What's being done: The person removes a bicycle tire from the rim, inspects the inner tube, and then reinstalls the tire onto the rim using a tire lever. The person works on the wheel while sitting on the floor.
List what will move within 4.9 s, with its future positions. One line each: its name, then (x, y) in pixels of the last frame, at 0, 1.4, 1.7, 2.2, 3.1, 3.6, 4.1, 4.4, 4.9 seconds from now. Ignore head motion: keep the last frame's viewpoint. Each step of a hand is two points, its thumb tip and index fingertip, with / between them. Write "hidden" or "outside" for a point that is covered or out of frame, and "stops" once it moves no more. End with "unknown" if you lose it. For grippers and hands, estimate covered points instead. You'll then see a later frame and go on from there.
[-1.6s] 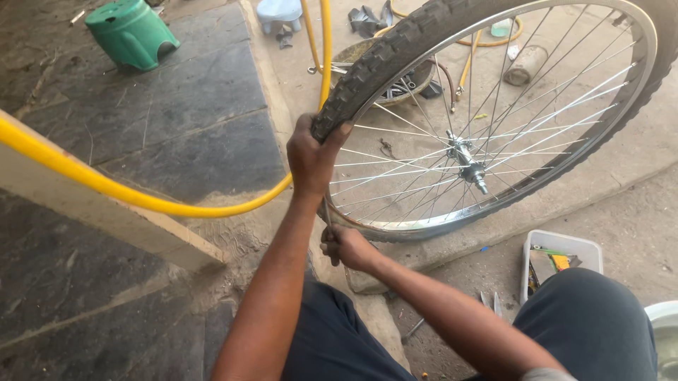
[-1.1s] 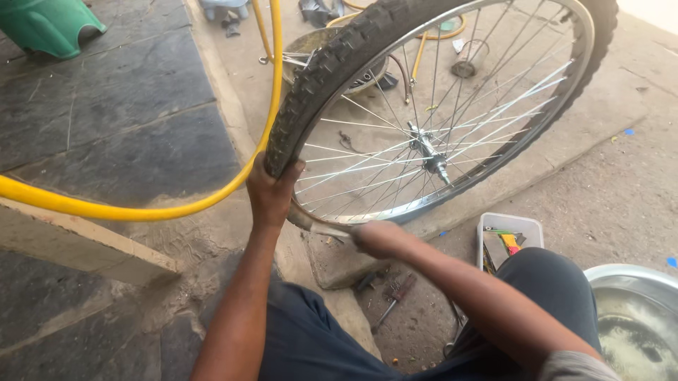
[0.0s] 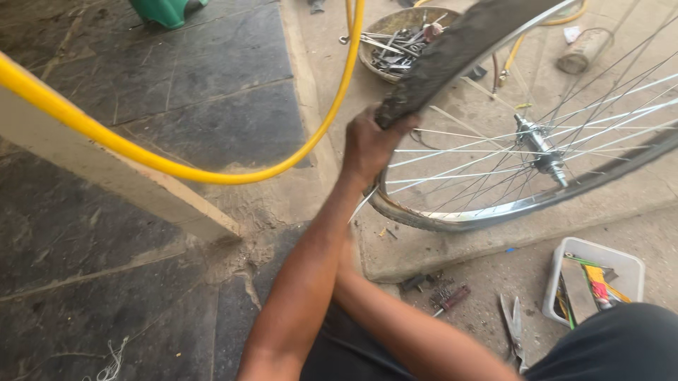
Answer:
bicycle wheel with black knobby tire: (535, 122) (546, 129) (545, 130) (575, 121) (560, 112) (519, 118) (507, 134) (507, 134) (546, 160)
flat metal tire lever with brown handle: (357, 212) (463, 215) (454, 214) (420, 233) (396, 251) (428, 188) (401, 194) (393, 207) (371, 202)
left hand: (411, 117)/(399, 119) (393, 158)/(382, 154) (407, 123)/(394, 126) (452, 91)/(434, 94) (394, 132)/(390, 120) (413, 94)/(392, 88) (405, 117)/(388, 116) (405, 103)/(392, 110) (436, 99)/(420, 92)
right hand: (334, 237)/(336, 231) (483, 219)/(481, 223) (473, 219)/(473, 224) (404, 227)/(403, 226) (383, 262)/(389, 260) (442, 199)/(443, 192) (415, 197)/(410, 191) (401, 221)/(396, 213) (355, 207)/(355, 207)

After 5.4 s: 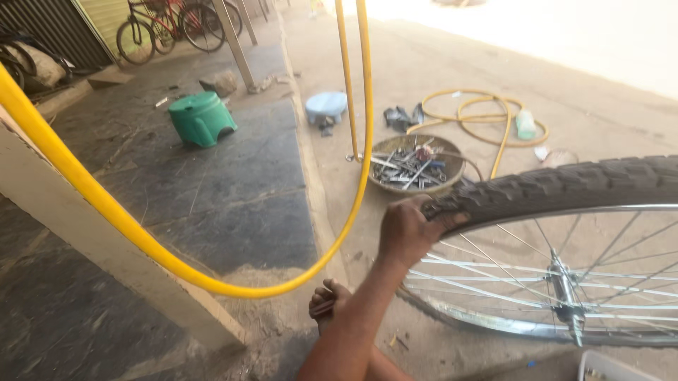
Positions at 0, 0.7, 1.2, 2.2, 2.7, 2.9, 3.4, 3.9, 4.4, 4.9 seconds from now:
bicycle wheel with black knobby tire: (559, 270) (532, 260) (525, 253) (535, 243) (553, 247) (549, 243) (518, 257) (516, 263) (526, 259) (541, 262)
flat metal tire lever with brown handle: (326, 305) (427, 338) (460, 322) (423, 349) (426, 340) (429, 377) (427, 305) (411, 304) (396, 325) (389, 318)
left hand: (469, 216)/(447, 195) (432, 205)/(413, 207) (389, 250)/(384, 242) (419, 216)/(407, 223) (427, 235)/(416, 226) (417, 242)/(408, 234) (417, 239)/(401, 222) (427, 243)/(408, 235) (433, 220)/(417, 212) (449, 229)/(430, 227)
right hand: (336, 271)/(331, 276) (428, 360)/(429, 358) (476, 328)/(481, 337) (410, 346)/(410, 345) (402, 337)/(399, 339) outside (445, 312)/(451, 315) (433, 313)/(430, 310) (391, 336)/(397, 317) (343, 312)/(339, 302)

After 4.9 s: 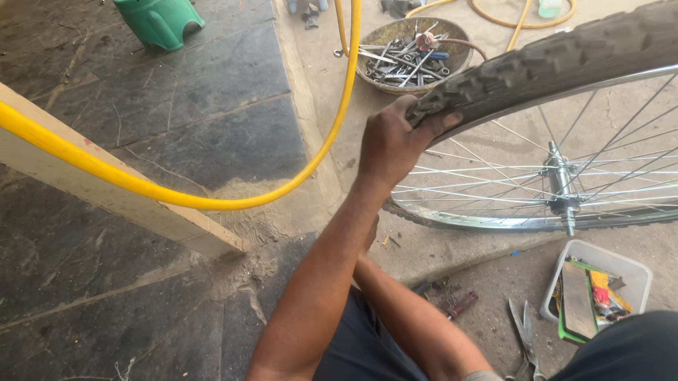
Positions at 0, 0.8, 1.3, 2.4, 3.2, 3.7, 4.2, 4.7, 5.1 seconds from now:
bicycle wheel with black knobby tire: (557, 150) (545, 143) (527, 142) (523, 150) (519, 142) (535, 139) (531, 147) (552, 144) (577, 128)
flat metal tire lever with brown handle: (384, 220) (373, 210) (426, 216) (413, 224) (401, 236) (384, 237) (416, 243) (376, 292) (376, 292)
left hand: (453, 119)/(430, 120) (438, 107)/(420, 102) (419, 112)/(407, 106) (406, 133)/(389, 134) (398, 88)/(387, 106) (420, 89)/(406, 92) (455, 97)/(434, 89) (473, 88)/(436, 93) (442, 91)/(406, 96)
right hand: (337, 217)/(332, 208) (345, 230)/(343, 227) (439, 222)/(444, 223) (429, 219)/(437, 231) (398, 234)/(398, 238) (367, 227)/(363, 230) (400, 250)/(399, 255) (368, 258)/(371, 248) (391, 250)/(391, 242)

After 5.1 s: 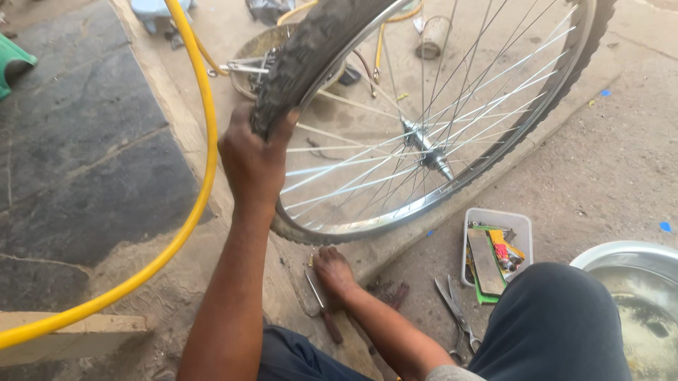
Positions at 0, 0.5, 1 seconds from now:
bicycle wheel with black knobby tire: (426, 122) (406, 118) (373, 136)
flat metal tire lever with brown handle: (323, 307) (350, 301) (341, 303)
left hand: (299, 110)/(269, 119) (272, 144)/(248, 148) (238, 229)/(228, 226)
right hand: (316, 264)/(314, 257) (317, 269)/(315, 270) (365, 317)/(349, 314)

